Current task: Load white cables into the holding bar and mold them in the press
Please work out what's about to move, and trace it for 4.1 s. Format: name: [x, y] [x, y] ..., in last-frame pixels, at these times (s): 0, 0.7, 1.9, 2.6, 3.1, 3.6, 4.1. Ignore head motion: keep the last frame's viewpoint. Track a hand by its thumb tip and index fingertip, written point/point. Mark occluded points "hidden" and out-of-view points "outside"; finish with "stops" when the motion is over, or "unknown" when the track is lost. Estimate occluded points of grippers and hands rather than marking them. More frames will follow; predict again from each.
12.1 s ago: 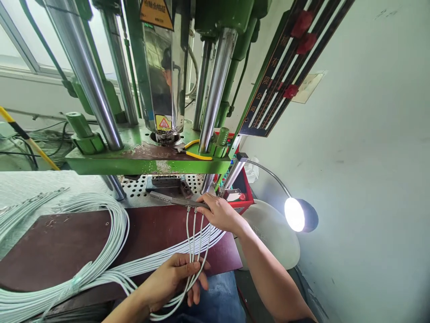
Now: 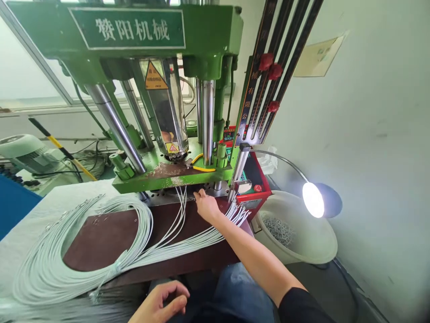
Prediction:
metal holding bar: [195, 197] [206, 204] stops
left hand: [188, 298]/[186, 308] [192, 243]/[190, 237] [198, 236]/[196, 245] [190, 236]/[183, 245] [166, 245]/[168, 244] [120, 262]/[122, 262] [106, 265]/[115, 268]
right hand: [198, 204]/[195, 198] [213, 261]/[207, 256] [209, 258]/[204, 254] [214, 244]/[210, 237] [214, 239]/[207, 234] [172, 245]/[174, 246] [158, 253]/[155, 258]

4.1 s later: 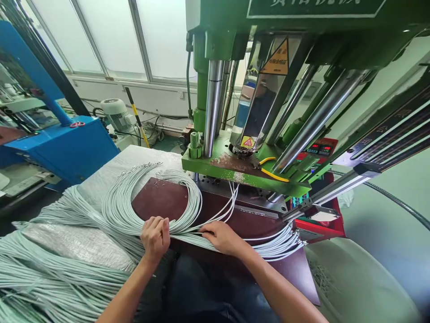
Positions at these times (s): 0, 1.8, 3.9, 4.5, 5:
left hand: [166, 223]/[169, 228] [172, 223]/[174, 229] [173, 223]/[170, 234] [209, 244]/[213, 238] [223, 244]/[220, 248]
right hand: [204, 234]/[199, 237] [227, 245]/[227, 241] [254, 238]/[263, 244] [278, 230]/[277, 235] [279, 239]/[276, 242]

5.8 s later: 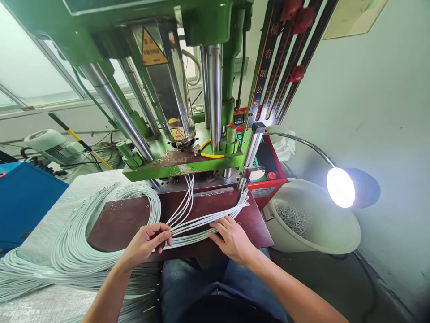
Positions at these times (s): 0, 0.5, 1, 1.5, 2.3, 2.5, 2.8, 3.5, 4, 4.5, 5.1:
metal holding bar: [214, 192] [214, 192] [214, 192] [214, 192] [214, 192] [214, 192] [214, 192] [235, 210] [235, 221] [233, 220] [239, 221]
set of four white cables: [195, 223] [179, 215] [218, 242] [228, 248] [233, 260] [231, 260] [224, 260] [223, 263] [225, 266] stops
left hand: [174, 232]/[172, 240] [167, 227]/[171, 225] [212, 264]/[202, 274] [238, 236]/[240, 255] [237, 234]/[243, 250] [235, 233]/[241, 250] [226, 231]/[231, 232] [230, 229]/[233, 242] [241, 228]/[234, 248] [245, 233]/[240, 250] [240, 232]/[234, 245]
right hand: [207, 236]/[208, 228] [211, 229]/[211, 226] [229, 214]/[218, 211] [226, 219]/[216, 214] [224, 227]/[216, 217] [220, 235]/[209, 223] [210, 202]/[208, 195] [229, 209]/[226, 196] [227, 208]/[220, 203] [227, 215]/[219, 204] [231, 214]/[222, 204]

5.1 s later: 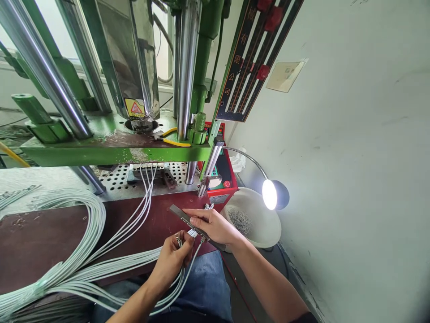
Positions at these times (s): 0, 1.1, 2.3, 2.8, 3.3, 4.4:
metal holding bar: [196, 227] [195, 221] [192, 224] [194, 222] [191, 223] [181, 206]
set of four white cables: [181, 278] [181, 274] [183, 275] [183, 273] [182, 274] [178, 254]
left hand: [197, 237]/[189, 252] [188, 231]/[186, 238] [192, 233]/[189, 242] [185, 230]/[185, 239] [187, 228]/[188, 237] [162, 234]/[162, 240]
right hand: [189, 221]/[181, 212] [192, 219]/[183, 211] [189, 221]/[179, 214] [192, 219]/[182, 211] [189, 221]/[179, 213] [184, 211]/[177, 206]

